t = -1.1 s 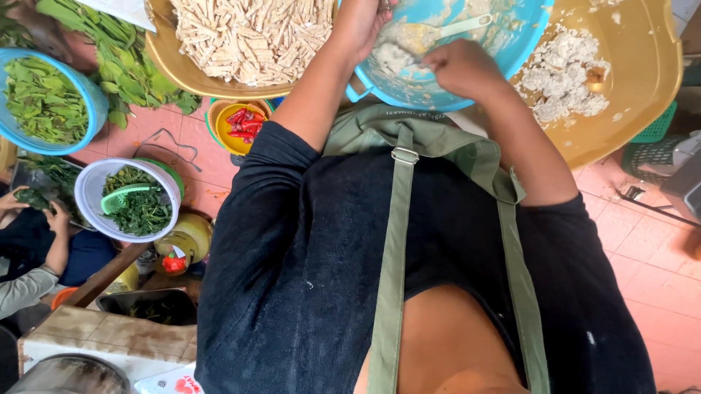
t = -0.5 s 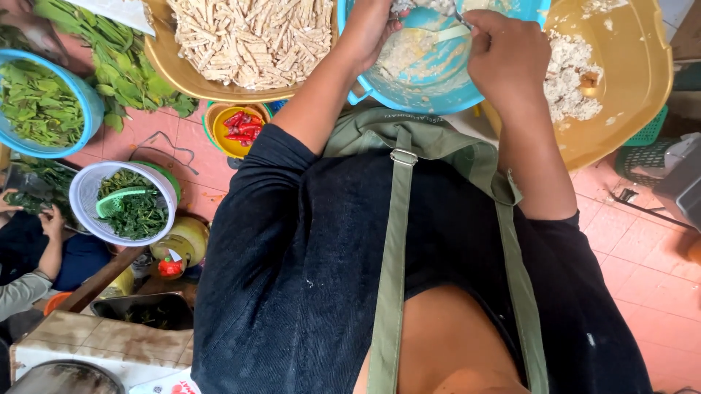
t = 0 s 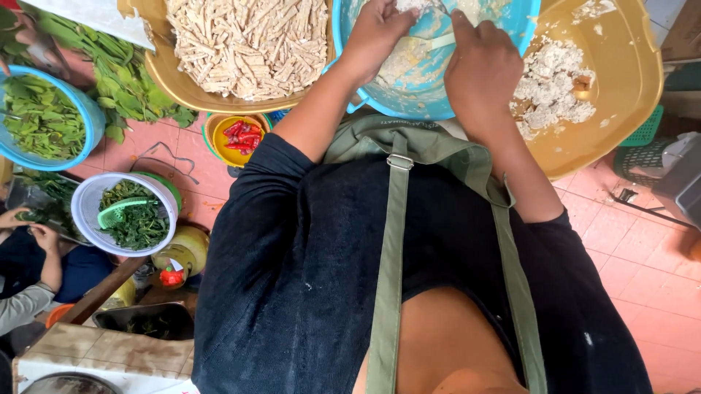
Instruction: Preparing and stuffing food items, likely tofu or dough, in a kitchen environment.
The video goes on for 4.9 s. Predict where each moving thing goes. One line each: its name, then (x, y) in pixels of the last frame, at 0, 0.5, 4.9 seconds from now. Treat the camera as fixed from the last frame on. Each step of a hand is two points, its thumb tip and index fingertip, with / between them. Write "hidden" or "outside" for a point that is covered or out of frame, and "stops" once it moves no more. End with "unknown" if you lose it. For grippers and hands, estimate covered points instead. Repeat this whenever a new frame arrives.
metal spoon: (441, 8) (435, 19) (435, 54)
stuffed tofu piece: (412, 5) (402, 7) (401, 44)
left hand: (415, 11)/(412, 12) (415, 10)/(404, 3) (417, 47)/(421, 31)
right hand: (465, 48)/(457, 12) (457, 69)/(451, 32) (534, 60)/(523, 65)

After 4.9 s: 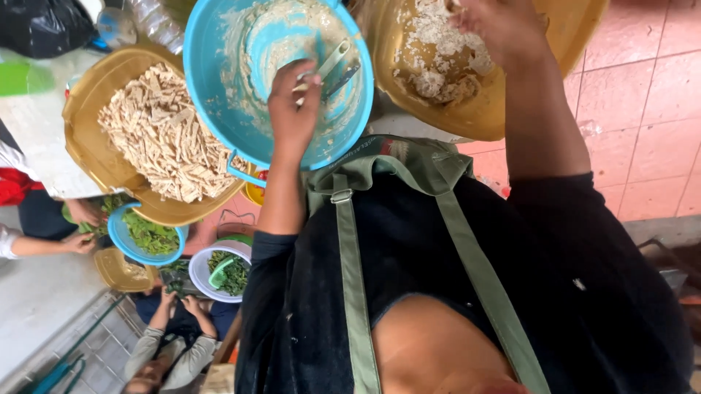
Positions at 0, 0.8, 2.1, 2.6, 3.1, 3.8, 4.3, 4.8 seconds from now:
metal spoon: (342, 80) (342, 80) (342, 80) (342, 80) hidden hidden hidden (340, 50)
stuffed tofu piece: (302, 88) (286, 83) (286, 89) (297, 73) (286, 65) (292, 57) (281, 45) hidden
lump of white crumbly filling: hidden hidden hidden (433, 50) (276, 70) (290, 49) hidden hidden
left hand: (319, 80)/(314, 63) (285, 83)/(287, 69) (287, 89)/(283, 67) (287, 75)/(287, 50) (294, 61)/(295, 34) (298, 61)/(282, 22) (282, 44)/(285, 30) (268, 45)/(268, 47)
right hand: outside/(454, 9) (426, 32)/(432, 26) (434, 89)/(424, 83) (429, 56)/(424, 43) (294, 72)/(278, 71) (307, 73)/(276, 48) (329, 40)/(305, 19) (356, 39)/(349, 38)

